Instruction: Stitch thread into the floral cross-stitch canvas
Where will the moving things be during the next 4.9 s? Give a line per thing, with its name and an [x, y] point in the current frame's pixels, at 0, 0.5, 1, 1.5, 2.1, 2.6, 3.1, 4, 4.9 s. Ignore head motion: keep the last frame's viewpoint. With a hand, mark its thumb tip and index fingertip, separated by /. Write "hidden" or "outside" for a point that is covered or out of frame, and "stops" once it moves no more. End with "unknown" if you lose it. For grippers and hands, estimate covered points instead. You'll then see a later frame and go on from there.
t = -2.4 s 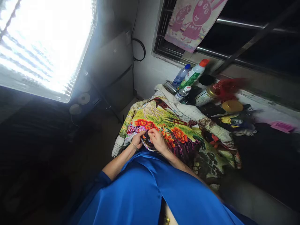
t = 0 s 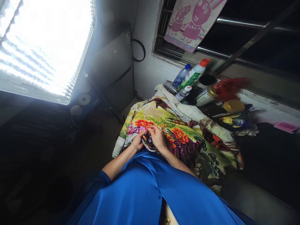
needle with thread: [147, 128] [158, 117] [148, 132] [148, 132] [148, 132] [145, 130] [143, 146] [148, 132] [148, 132]
right hand: [148, 129]/[147, 129] [157, 115]/[157, 118] [150, 134]/[147, 135] [150, 133]/[146, 135] [149, 132]/[146, 134] [147, 131]/[143, 131] [143, 149]/[144, 151] [150, 133]/[146, 133] [149, 132]/[146, 134]

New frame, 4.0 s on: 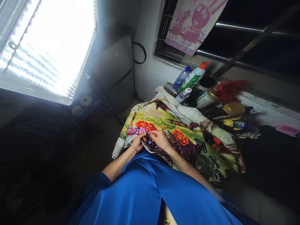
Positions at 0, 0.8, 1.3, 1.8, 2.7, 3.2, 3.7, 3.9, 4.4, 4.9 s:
floral cross-stitch canvas: [176, 136] [176, 136] [175, 136] [176, 136] [177, 137] [173, 136] [153, 126] [155, 128] [177, 133] [178, 135]
needle with thread: [148, 133] [148, 133] [148, 134] [148, 134] [164, 137] hidden hidden hidden hidden hidden
right hand: [150, 134]/[146, 134] [149, 134]/[146, 135] [148, 135]/[147, 136] [148, 135]/[147, 136] [164, 137]/[164, 137] [154, 109]/[151, 106] [131, 109]/[131, 109] [134, 103]/[132, 102] [145, 108]/[142, 104] [145, 118]/[142, 107]

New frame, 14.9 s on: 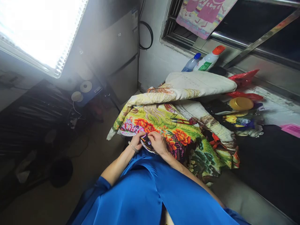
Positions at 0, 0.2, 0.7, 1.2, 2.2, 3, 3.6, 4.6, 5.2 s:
needle with thread: [148, 134] [147, 134] [148, 134] [148, 134] [148, 134] [147, 134] [148, 134] [144, 123] [153, 112]
right hand: [149, 135]/[147, 138] [149, 135]/[147, 137] [149, 135]/[147, 137] [149, 135]/[145, 136] [149, 134]/[146, 136] [149, 134]/[146, 136] [151, 134]/[145, 135] [143, 123]/[144, 125] [152, 111]/[154, 113]

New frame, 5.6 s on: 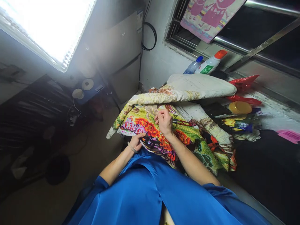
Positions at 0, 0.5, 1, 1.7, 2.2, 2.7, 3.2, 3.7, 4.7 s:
needle with thread: [157, 114] [148, 133] stops
right hand: [157, 111]/[157, 114] [150, 133]/[146, 135] stops

